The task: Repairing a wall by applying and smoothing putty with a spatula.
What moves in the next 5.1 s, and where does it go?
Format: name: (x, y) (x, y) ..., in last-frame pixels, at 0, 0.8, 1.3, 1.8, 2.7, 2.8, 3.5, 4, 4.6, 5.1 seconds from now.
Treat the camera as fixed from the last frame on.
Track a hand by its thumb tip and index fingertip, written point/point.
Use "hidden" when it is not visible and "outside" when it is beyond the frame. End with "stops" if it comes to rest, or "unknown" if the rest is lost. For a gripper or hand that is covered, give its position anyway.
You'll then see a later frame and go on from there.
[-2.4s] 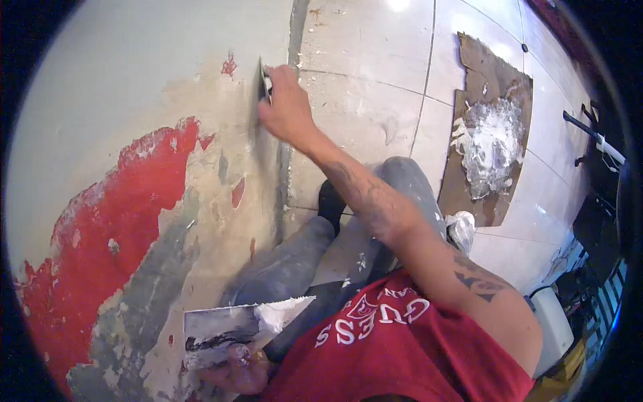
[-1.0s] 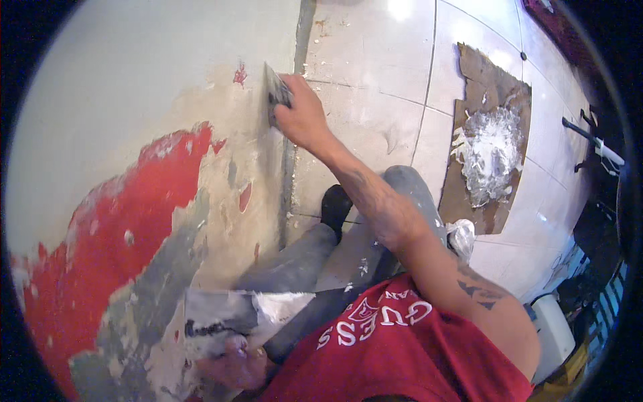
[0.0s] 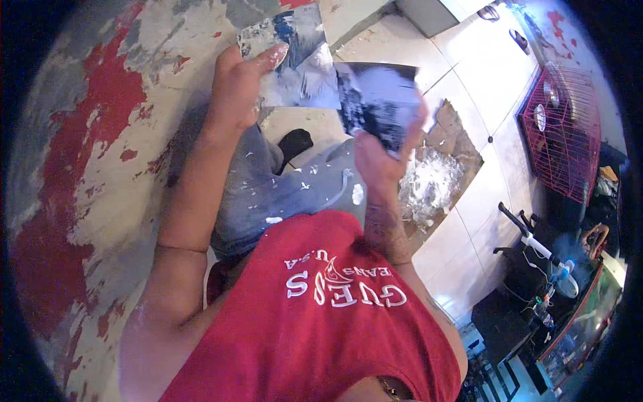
flat metal putty scraper: (379, 103) (365, 101) (319, 129) (353, 69) (345, 62) (350, 63) (326, 46) (363, 53) (337, 59) (395, 105)
wide putty-smeared metal scraper: (291, 58) (295, 56) (263, 47) (274, 100) (259, 154) (262, 151) (263, 152) (271, 160) (238, 129) (328, 67)
left hand: (284, 51)/(281, 44) (290, 48)/(290, 41) (255, 52)/(242, 42) (265, 107)/(257, 105) (241, 156)/(222, 143) (242, 154)/(224, 141) (243, 163)/(230, 138) (248, 161)/(233, 140) (225, 125)/(181, 116) (318, 60)/(316, 49)
right hand: (364, 134)/(402, 88) (366, 122)/(356, 79) (348, 155)/(317, 122) (356, 72)/(359, 61) (343, 57)/(348, 49) (349, 57)/(354, 49) (322, 55)/(336, 43) (354, 46)/(355, 40) (333, 71)/(347, 48) (385, 132)/(415, 91)

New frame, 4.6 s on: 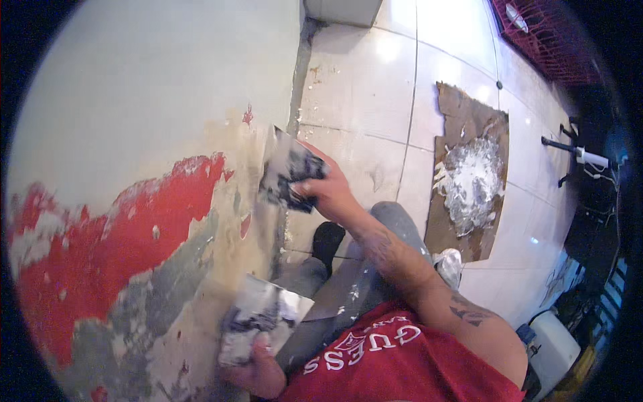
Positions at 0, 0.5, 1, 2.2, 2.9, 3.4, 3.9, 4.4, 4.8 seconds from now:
flat metal putty scraper: (291, 171) (385, 281) (452, 210) (474, 225) (474, 191) (458, 201) (473, 214) (507, 241) (499, 228)
wide putty-smeared metal scraper: (261, 320) (284, 263) (414, 283) (429, 266) (271, 319) (225, 317) (237, 303) (399, 298) (465, 333)
left hand: (249, 334)/(212, 338) (268, 272)/(256, 250) (397, 291)/(407, 259) (406, 305)/(411, 263) (256, 348)/(250, 308) (211, 343)/(208, 315) (244, 337)/(232, 308) (392, 323)/(392, 279) (470, 342)/(472, 315)
right hand: (299, 190)/(291, 145) (391, 295)/(399, 269) (443, 225)/(447, 200) (481, 216)/(480, 209) (478, 191)/(477, 184) (466, 193)/(464, 191) (473, 229)/(473, 224) (507, 252)/(514, 243) (501, 245)/(512, 227)

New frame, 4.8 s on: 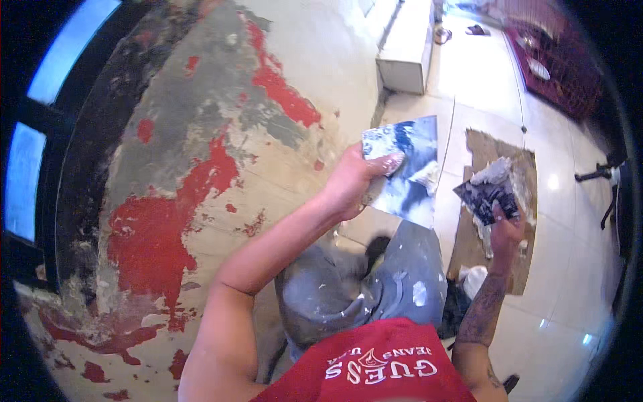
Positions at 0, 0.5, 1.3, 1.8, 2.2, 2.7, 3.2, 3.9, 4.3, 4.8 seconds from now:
flat metal putty scraper: (489, 193) (556, 59) (346, 188) (380, 173) (366, 186) (387, 183) (348, 202) (337, 194) (342, 187) (342, 182)
wide putty-smeared metal scraper: (404, 168) (294, 214) (323, 174) (314, 195) (321, 180) (335, 183) (333, 180) (329, 172) (334, 180) (334, 183)
left hand: (399, 157)/(400, 145) (287, 213)/(292, 200) (315, 172)/(319, 162) (301, 193)/(304, 182) (307, 179)/(309, 172) (326, 182)/(323, 172) (326, 177)/(325, 173) (322, 175)/(317, 169) (326, 180)/(318, 168) (327, 183)/(319, 169)
right hand: (494, 209)/(505, 195) (569, 90)/(582, 70) (363, 199)/(324, 178) (392, 191)/(370, 169) (377, 204)/(357, 177) (394, 192)/(386, 170) (373, 216)/(355, 206) (364, 199)/(344, 193) (368, 190)/(346, 186) (364, 185)/(346, 180)

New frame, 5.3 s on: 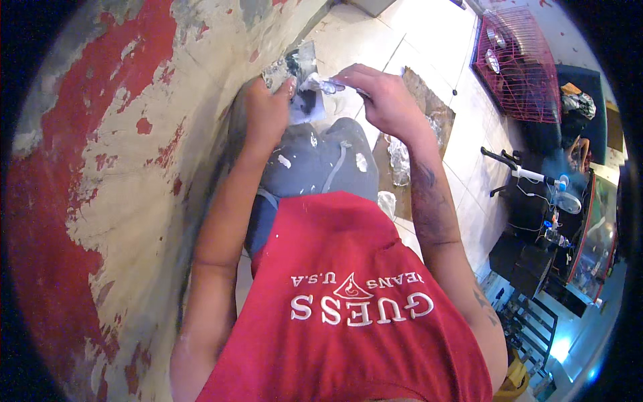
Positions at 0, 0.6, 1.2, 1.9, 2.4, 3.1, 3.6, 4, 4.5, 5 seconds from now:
flat metal putty scraper: (336, 84) (346, 78) (387, 97) (372, 90) (328, 127) (351, 93) (323, 128) (374, 98) (371, 97) (317, 129)
wide putty-smeared metal scraper: (297, 84) (300, 83) (296, 71) (289, 85) (290, 88) (292, 95) (292, 95) (287, 85) stops
left hand: (290, 81)/(283, 70) (291, 85)/(283, 64) (285, 69)/(284, 59) (276, 83)/(276, 71) (285, 83)/(283, 75) (278, 90)/(279, 76) (284, 92)/(282, 85) (276, 78)/(278, 70) (280, 79)/(275, 63) (282, 73)/(276, 66)
right hand: (359, 93)/(338, 85) (377, 88)/(351, 78) (388, 108)/(375, 86) (373, 108)/(363, 85) (364, 142)/(325, 126) (365, 116)/(347, 94) (338, 138)/(316, 126) (375, 123)/(358, 96) (380, 118)/(364, 91) (353, 146)/(320, 129)

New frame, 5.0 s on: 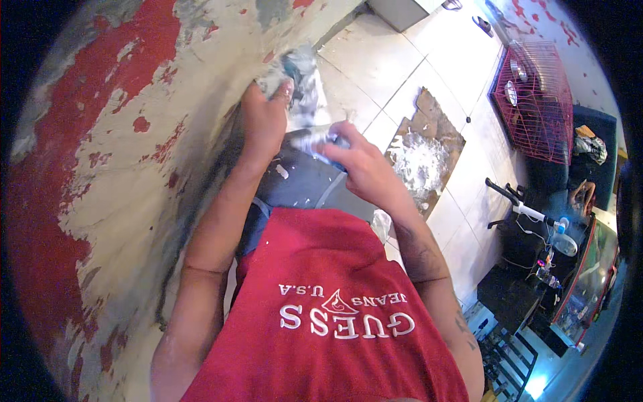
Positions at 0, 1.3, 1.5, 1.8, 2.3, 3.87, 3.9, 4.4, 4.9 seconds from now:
flat metal putty scraper: (318, 144) (320, 133) (319, 148) (316, 127) (323, 137) (345, 75) (337, 76) (349, 72) (369, 81)
wide putty-smeared metal scraper: (295, 88) (310, 87) (289, 83) (295, 76) (297, 79) (296, 83) (297, 81) (301, 85) (317, 90)
left hand: (290, 82)/(285, 72) (300, 90)/(297, 81) (284, 80)/(284, 71) (290, 78)/(289, 72) (291, 75)/(289, 70) (286, 76)/(287, 72) (286, 78)/(286, 72) (293, 81)/(290, 73) (296, 80)/(300, 66)
right hand: (352, 165)/(320, 144) (346, 158)/(320, 135) (359, 162)/(330, 146) (358, 153)/(328, 132) (366, 146)/(335, 131) (381, 92)/(353, 73) (377, 96)/(347, 77) (381, 82)/(355, 68) (385, 116)/(364, 79)

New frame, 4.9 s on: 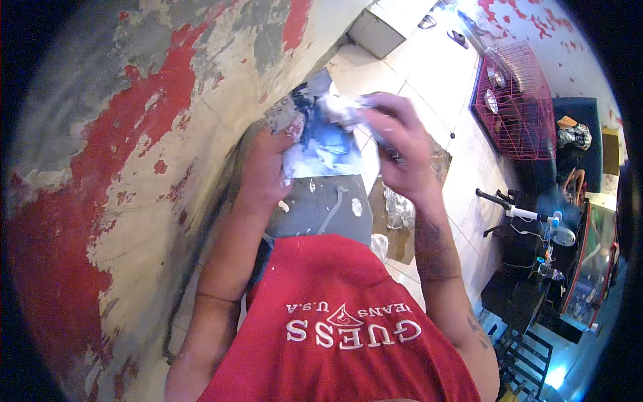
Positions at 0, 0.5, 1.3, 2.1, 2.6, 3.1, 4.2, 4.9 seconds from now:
flat metal putty scraper: (362, 119) (379, 130) (358, 109) (355, 160) (418, 135) (423, 163) (396, 169) outside
wide putty-smeared metal scraper: (316, 128) (306, 129) (277, 128) (297, 130) (305, 135) (308, 143) (276, 162) (269, 169)
left hand: (298, 120)/(300, 106) (281, 136)/(294, 110) (261, 129)/(282, 119) (277, 127)/(278, 112) (279, 133)/(284, 121) (294, 137)/(293, 129) (264, 155)/(268, 149) (260, 163)/(263, 160)
right hand: (377, 148)/(358, 118) (379, 149)/(381, 120) (364, 127)/(379, 93) (361, 180)/(358, 140) (429, 156)/(431, 122) (423, 175)/(432, 146) (407, 177)/(403, 154) unknown

